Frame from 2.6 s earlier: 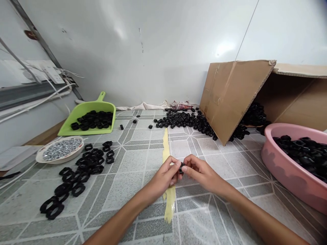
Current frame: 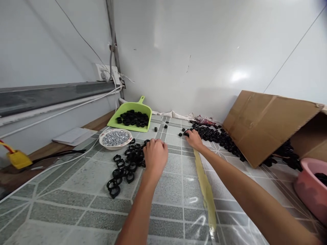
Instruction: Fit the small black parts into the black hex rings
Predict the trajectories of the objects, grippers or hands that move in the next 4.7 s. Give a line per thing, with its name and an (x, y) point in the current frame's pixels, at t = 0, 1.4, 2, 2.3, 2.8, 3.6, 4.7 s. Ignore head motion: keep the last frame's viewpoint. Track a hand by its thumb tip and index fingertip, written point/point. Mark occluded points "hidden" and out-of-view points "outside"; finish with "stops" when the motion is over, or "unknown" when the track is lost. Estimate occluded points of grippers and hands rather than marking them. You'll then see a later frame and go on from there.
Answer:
black hex ring: hidden (210, 172) (209, 170) (213, 169) (216, 172) stops
small black insert: (186, 133) (215, 171) (212, 171) (215, 170) (217, 173) stops
left hand: (166, 145)/(166, 147) (215, 178)/(215, 172) (215, 173)/(212, 167) (218, 170)/(215, 166) (221, 172)/(218, 172) stops
right hand: (185, 134)/(186, 131) (215, 174)/(213, 169) (213, 174)/(210, 170) (214, 174)/(212, 169) (220, 170)/(217, 180) (221, 166)/(221, 184) (222, 166)/(220, 179)

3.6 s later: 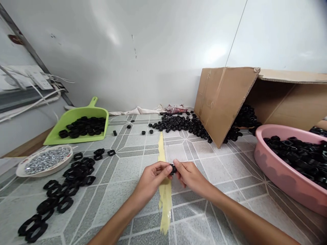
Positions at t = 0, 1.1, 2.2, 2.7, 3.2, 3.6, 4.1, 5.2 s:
black hex ring: hidden hidden hidden hidden (143, 154) (143, 154) (169, 169) (173, 172)
left hand: (173, 165)/(176, 168) (171, 165)/(173, 167) (160, 166)/(156, 149) (112, 156)/(111, 154) (142, 158)/(144, 153) (145, 158)/(146, 153) (171, 173)/(176, 164) (171, 165)/(174, 172)
right hand: (175, 159)/(178, 177) (174, 160)/(176, 173) (170, 164)/(173, 164) unknown

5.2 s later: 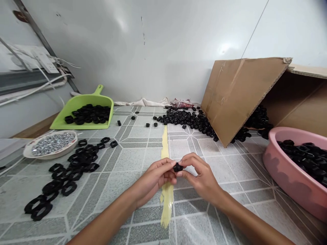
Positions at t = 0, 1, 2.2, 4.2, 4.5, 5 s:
black hex ring: (113, 144) (113, 144) (113, 144) (140, 145) (152, 148) (167, 150)
left hand: (176, 161)/(178, 168) (179, 167)/(180, 167) (180, 166)/(179, 163) (138, 147)/(141, 143) (155, 145)/(161, 145) (164, 153)/(167, 147)
right hand: (179, 172)/(180, 168) (183, 170)/(179, 169) (183, 161)/(183, 172) (273, 160)/(270, 154) (185, 131)/(183, 129) (178, 137)/(177, 136)

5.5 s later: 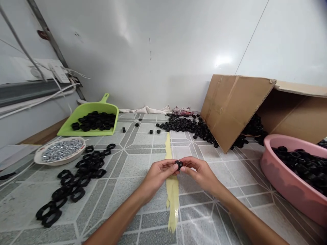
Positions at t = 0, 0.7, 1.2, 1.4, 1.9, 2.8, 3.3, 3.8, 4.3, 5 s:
black hex ring: (178, 165) (185, 167) (184, 165) (184, 167) (183, 166) (186, 178) (212, 162) hidden hidden hidden
small black insert: (180, 164) (183, 168) (182, 166) (182, 167) (182, 166) (188, 176) (212, 158) hidden hidden hidden
black hex ring: (111, 146) (111, 146) (111, 146) (111, 146) (111, 146) (111, 146) (114, 146) (117, 146) (153, 148) (165, 158)
left hand: (180, 165)/(182, 162) (183, 168)/(183, 164) (182, 166)/(185, 165) (182, 166)/(185, 166) (182, 165)/(185, 166) (190, 183)/(193, 171) (139, 152)/(133, 139) (116, 149)/(114, 150) (155, 150)/(154, 146) (179, 163)/(176, 167)
right hand: (182, 168)/(179, 163) (186, 160)/(189, 176) (185, 163)/(185, 172) (183, 166)/(184, 170) (184, 164)/(184, 169) (186, 167)/(189, 180) (213, 164)/(212, 156) (297, 167)/(292, 163) (205, 143)/(198, 142) (182, 164)/(180, 161)

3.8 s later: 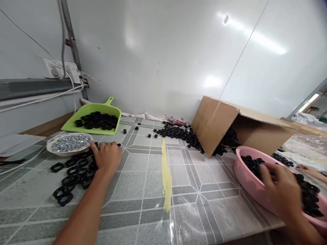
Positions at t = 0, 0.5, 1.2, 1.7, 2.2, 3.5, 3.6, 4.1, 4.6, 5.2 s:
black hex ring: (119, 145) (152, 148) (163, 157) (172, 163) (172, 165) (172, 162) (172, 163) (168, 161) (172, 163) (174, 164)
small black insert: hidden hidden (176, 159) (174, 162) (174, 164) (176, 164) (173, 168) (173, 174) (176, 161) (175, 164)
left hand: (119, 147)/(116, 148) (155, 149)/(153, 147) (175, 159)/(171, 163) (172, 157)/(172, 167) (174, 160)/(170, 168) (172, 158)/(172, 164) (173, 158)/(172, 165) (170, 156)/(169, 161) (172, 158)/(173, 165) (175, 160)/(174, 168)
right hand: (247, 162)/(246, 161) (194, 149)/(188, 148) (177, 160)/(174, 158) (173, 166)/(176, 169) (173, 167)/(172, 167) (180, 159)/(176, 167) (177, 161)/(174, 166) (172, 179)/(171, 175) (176, 164)/(174, 159) (175, 167)/(175, 166)

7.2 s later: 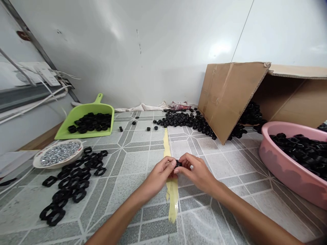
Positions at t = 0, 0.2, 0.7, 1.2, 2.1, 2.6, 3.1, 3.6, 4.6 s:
black hex ring: (177, 164) (175, 163) (174, 163) (171, 165) (176, 163) (179, 167) (176, 165) stops
small black insert: (179, 164) (176, 163) (175, 163) (172, 165) (177, 163) (180, 166) (177, 165) stops
left hand: (178, 160)/(179, 167) (174, 157)/(177, 166) (173, 157)/(173, 165) (173, 158)/(173, 167) (175, 157)/(174, 165) (178, 160)/(177, 168) (175, 158)/(175, 167) (175, 158)/(174, 166) (175, 171)/(176, 166)
right hand: (175, 169)/(179, 167) (177, 166)/(174, 162) (179, 165)/(174, 160) (181, 169)/(171, 163) (180, 164)/(174, 160) (183, 155)/(188, 174) (179, 161)/(179, 167) (177, 163)/(181, 171) (178, 160)/(178, 170)

